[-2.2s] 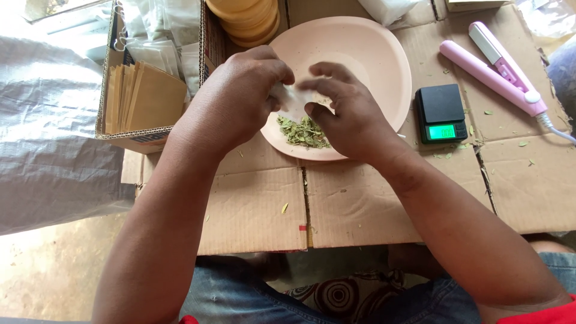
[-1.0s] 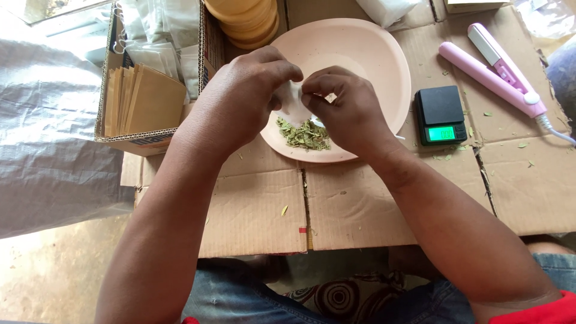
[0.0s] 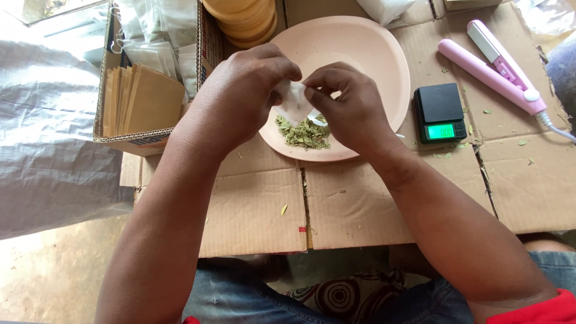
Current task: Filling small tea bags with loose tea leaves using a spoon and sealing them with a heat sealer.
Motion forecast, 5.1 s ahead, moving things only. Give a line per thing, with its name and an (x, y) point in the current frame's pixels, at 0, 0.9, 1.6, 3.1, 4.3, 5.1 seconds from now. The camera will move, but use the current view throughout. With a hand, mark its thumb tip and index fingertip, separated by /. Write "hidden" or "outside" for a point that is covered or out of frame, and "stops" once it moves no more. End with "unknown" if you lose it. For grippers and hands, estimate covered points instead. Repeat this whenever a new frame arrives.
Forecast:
small white tea bag: (292, 102) (295, 103) (297, 105) (304, 90) (305, 106) (298, 112)
left hand: (276, 92)/(298, 79) (278, 96)/(300, 79) (279, 97)/(300, 79) (296, 112)/(288, 93) (291, 95)/(291, 93) (304, 103)/(286, 86)
right hand: (306, 93)/(302, 91) (307, 93)/(305, 93) (308, 93)/(305, 92) (316, 79)/(313, 58) (309, 88)/(308, 66) (317, 90)/(299, 89)

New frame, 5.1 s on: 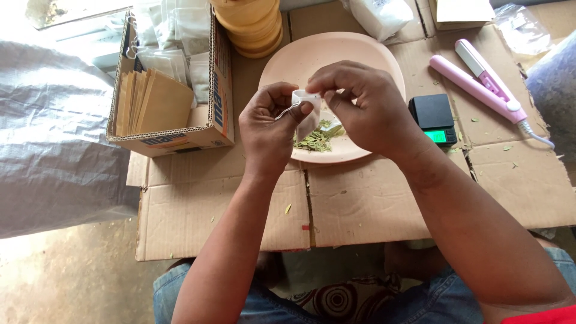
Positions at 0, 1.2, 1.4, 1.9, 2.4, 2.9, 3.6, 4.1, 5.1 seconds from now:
small white tea bag: (307, 113) (312, 112) (315, 110) (311, 111) (315, 111) (316, 107) (421, 81) (437, 91) (436, 95)
left hand: (311, 105)/(295, 89) (307, 101)/(308, 97) (307, 100)/(308, 94) (296, 96)/(297, 91) (303, 105)/(308, 77) (308, 103)/(308, 95) (289, 141)/(291, 129) (281, 148)/(285, 139) (284, 150)/(288, 141)
right hand: (325, 93)/(310, 91) (322, 117)/(314, 122) (330, 111)/(324, 104) (326, 99)/(320, 86) (322, 94)/(319, 79) (327, 90)/(326, 76) (434, 63)/(435, 53) (454, 72)/(453, 60) (462, 67)/(466, 57)

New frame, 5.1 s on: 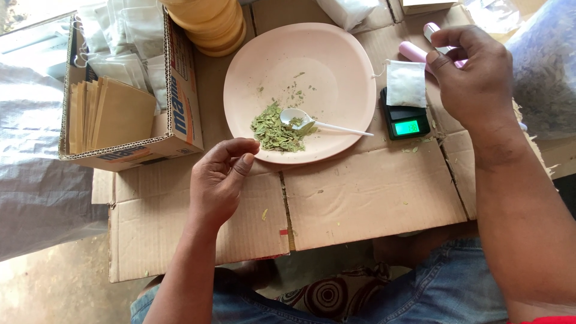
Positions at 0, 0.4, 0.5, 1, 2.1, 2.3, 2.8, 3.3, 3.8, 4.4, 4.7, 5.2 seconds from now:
small white tea bag: (406, 85) (406, 85) (406, 85) (406, 84) (316, 109) (286, 109) (270, 117) (270, 115) (270, 115) (271, 115) (270, 118) (269, 110)
left hand: (251, 156)/(255, 145) (251, 155)/(255, 145) (251, 156)/(255, 146) (251, 156)/(255, 146) (298, 149)/(273, 106) (294, 145)/(273, 111) (258, 128)/(251, 113) (268, 129)/(252, 103) (257, 125)/(244, 98) (272, 136)/(255, 104) (269, 136)/(258, 101) (266, 121)/(260, 94)
right hand: (430, 53)/(433, 42) (431, 55)/(433, 43) (431, 55)/(433, 44) (411, 49)/(425, 54) (335, 89)/(339, 69) (303, 98)/(306, 81) (289, 114)/(289, 100) (281, 119)/(287, 103) (285, 111)/(287, 113) (291, 109)/(289, 115) (291, 112)/(289, 121) (297, 108)/(290, 113)

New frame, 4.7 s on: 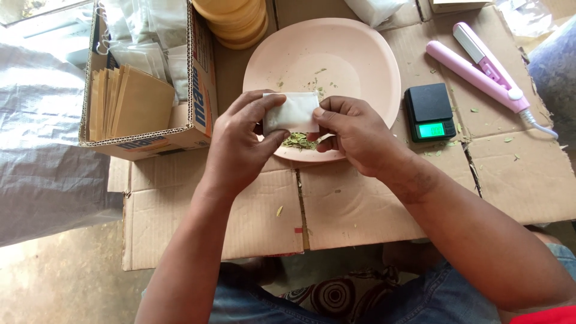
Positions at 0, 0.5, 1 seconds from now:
small white tea bag: (292, 112) (292, 104) (290, 97)
left hand: (290, 131)/(282, 94) (290, 115)/(285, 87) (285, 108)/(291, 85)
right hand: (314, 107)/(310, 116) (320, 103)/(312, 108) (324, 101)/(324, 88)

